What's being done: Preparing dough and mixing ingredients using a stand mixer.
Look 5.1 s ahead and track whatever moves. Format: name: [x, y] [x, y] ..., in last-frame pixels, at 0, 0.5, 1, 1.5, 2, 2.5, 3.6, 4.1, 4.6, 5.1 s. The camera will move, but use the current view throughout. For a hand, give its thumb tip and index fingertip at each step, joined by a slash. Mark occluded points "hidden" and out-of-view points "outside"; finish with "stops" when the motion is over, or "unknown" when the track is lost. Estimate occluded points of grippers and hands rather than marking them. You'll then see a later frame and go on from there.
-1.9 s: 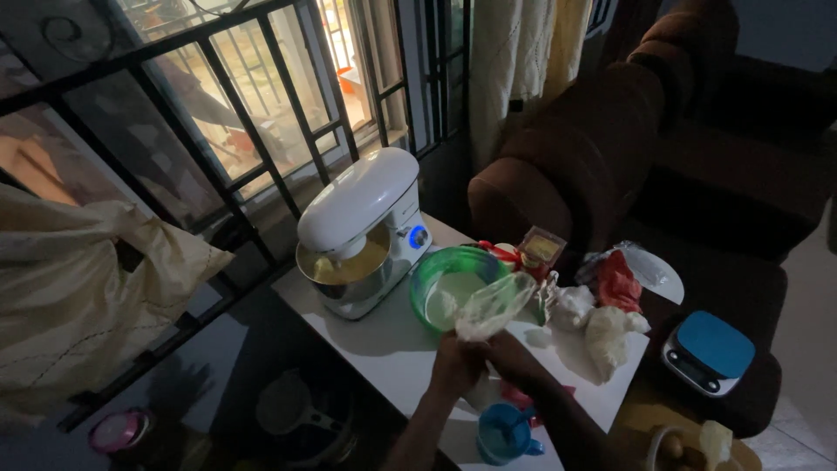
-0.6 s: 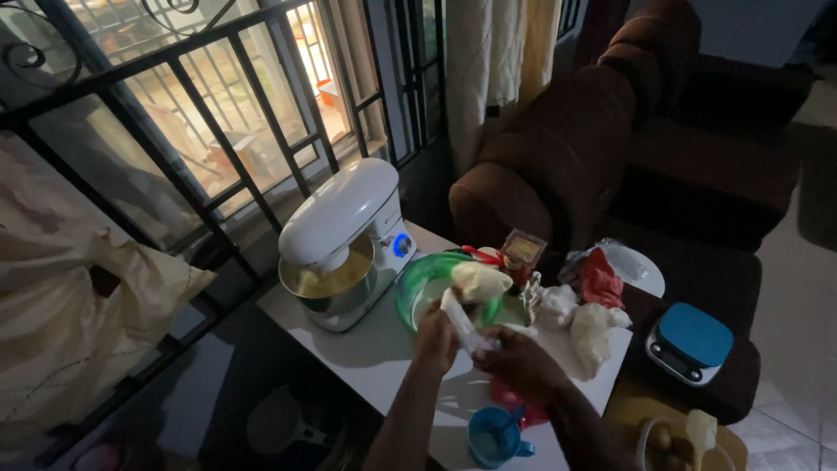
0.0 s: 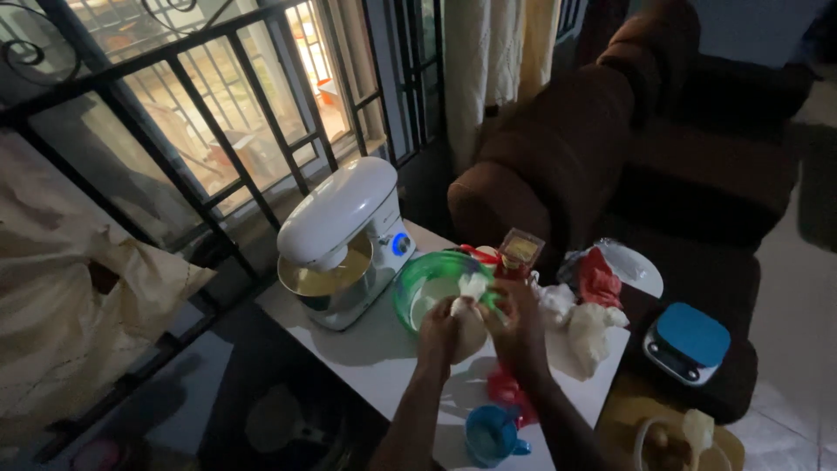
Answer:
clear plastic bag of white powder: [468, 324] [481, 319] [482, 322] [492, 322] [499, 334] [513, 367] [498, 358] stops
red plastic bag: [513, 394] [513, 394] [513, 394] [513, 394] [513, 394] [513, 394] [513, 394] [513, 394] [474, 395] [489, 374]
left hand: [461, 309]/[466, 300] [469, 321]/[476, 315] [479, 322]/[466, 313] [484, 321]/[485, 313] [495, 331]/[481, 320] [516, 356]/[514, 349] [457, 354]/[446, 347] [356, 366]/[348, 370] [387, 359]/[386, 356] [384, 401]/[391, 422]
right hand: [479, 310]/[484, 293] [475, 328]/[477, 320] [491, 317]/[491, 311] [497, 317]/[499, 314] [508, 333]/[513, 326] [524, 358]/[529, 351] [539, 383]/[546, 374] [508, 406]/[525, 390] [506, 409]/[508, 407] [506, 393]/[511, 391]

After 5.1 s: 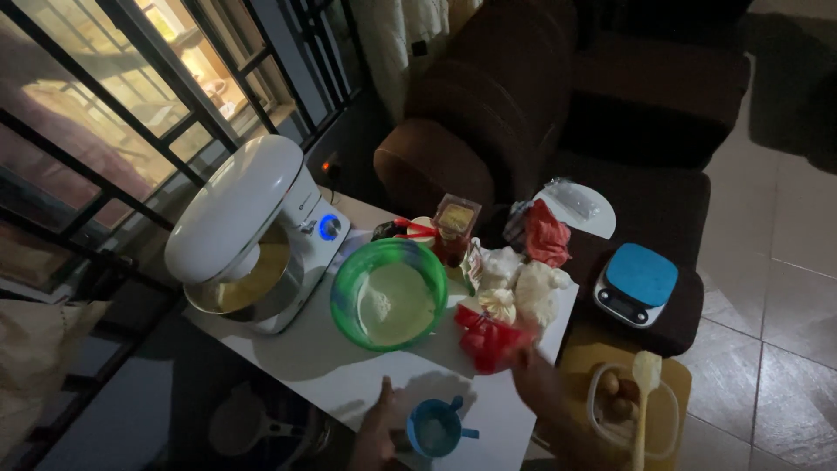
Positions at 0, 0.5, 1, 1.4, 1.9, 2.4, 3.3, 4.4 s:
blue plastic cup: [434, 428] [447, 387] [457, 390] stops
pale yellow spatula: [643, 399] [643, 399] [643, 399] [643, 399] [656, 398] [666, 398] [676, 361] [560, 346]
left hand: [386, 374]/[394, 391] [417, 365]/[437, 371] [543, 409]/[534, 384] [694, 439]/[701, 405] [614, 431]/[617, 420] [585, 415]/[584, 415] [547, 437]/[547, 439] [467, 413]/[481, 424]
right hand: [508, 355]/[512, 351] [483, 394]/[478, 386] [636, 423]/[601, 412] [741, 423]/[690, 399] [645, 430]/[655, 416] [649, 434]/[662, 434] [631, 424]/[648, 403] [533, 389]/[518, 385]

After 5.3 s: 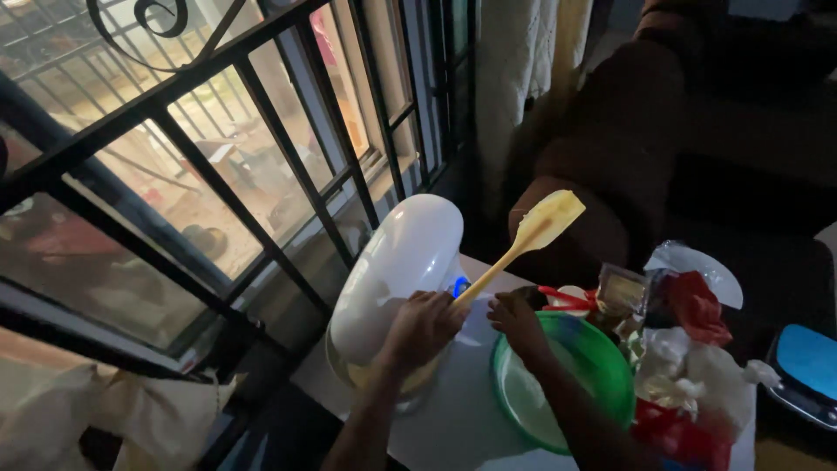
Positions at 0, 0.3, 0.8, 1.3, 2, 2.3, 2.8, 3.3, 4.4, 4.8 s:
pale yellow spatula: [521, 245] [521, 240] [528, 237] [516, 236] [519, 243] [518, 240] [519, 239] [543, 219] [613, 251] [570, 277]
white stand mixer: [399, 288] [399, 288] [399, 288] [399, 288] [399, 288] [399, 288] [431, 263] [445, 251] [468, 235] [458, 233]
left hand: [464, 312]/[453, 309] [456, 295]/[450, 297] [466, 289]/[464, 275] [458, 287]/[458, 282] [459, 291]/[458, 286] [459, 287]/[456, 285] [453, 293]/[454, 278] [470, 270]/[467, 258] [481, 252]/[469, 217] [479, 232]/[467, 196]
right hand: [498, 301]/[495, 297] [489, 311]/[487, 296] [496, 313]/[501, 304] [492, 315]/[493, 306] [482, 318]/[486, 304] [479, 300]/[487, 296] [477, 294]/[477, 280] [486, 289]/[497, 282] [582, 290]/[573, 297] [561, 337]/[556, 340]

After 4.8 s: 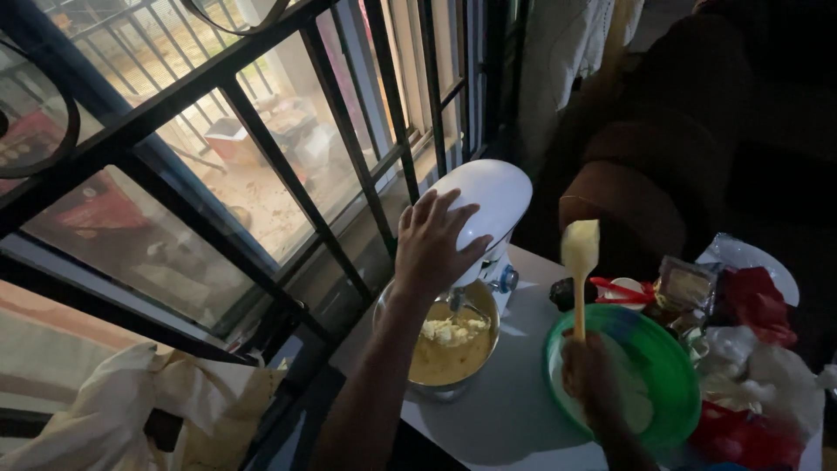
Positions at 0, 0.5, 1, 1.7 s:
pale yellow spatula: [579, 279] [533, 342] [505, 335] [458, 330]
white stand mixer: [467, 246] [466, 237] [439, 241] [439, 241]
left hand: [489, 242]/[473, 205] [492, 215]/[477, 186] [389, 255]/[387, 243] [351, 304]/[357, 299]
right hand: [575, 342]/[570, 345] [593, 400]/[589, 399] [575, 391]/[566, 368] [513, 363]/[507, 350]

